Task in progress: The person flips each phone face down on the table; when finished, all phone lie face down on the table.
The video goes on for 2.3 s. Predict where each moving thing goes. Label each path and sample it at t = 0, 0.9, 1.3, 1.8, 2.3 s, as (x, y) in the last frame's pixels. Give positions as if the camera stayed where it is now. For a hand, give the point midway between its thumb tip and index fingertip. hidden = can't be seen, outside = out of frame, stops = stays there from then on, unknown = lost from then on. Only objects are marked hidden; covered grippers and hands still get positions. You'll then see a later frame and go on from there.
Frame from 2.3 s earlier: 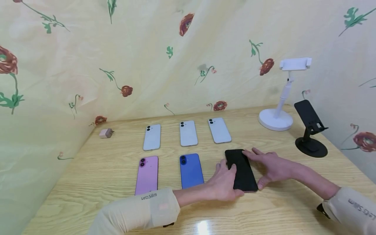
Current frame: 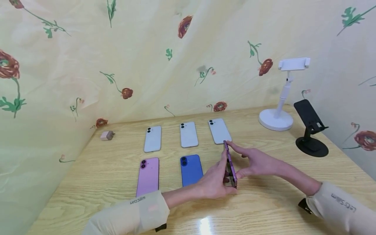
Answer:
left hand: (239, 167) (232, 170) (234, 172) (232, 175) (234, 175)
right hand: (237, 159) (234, 167) (235, 168) (237, 170) (238, 171)

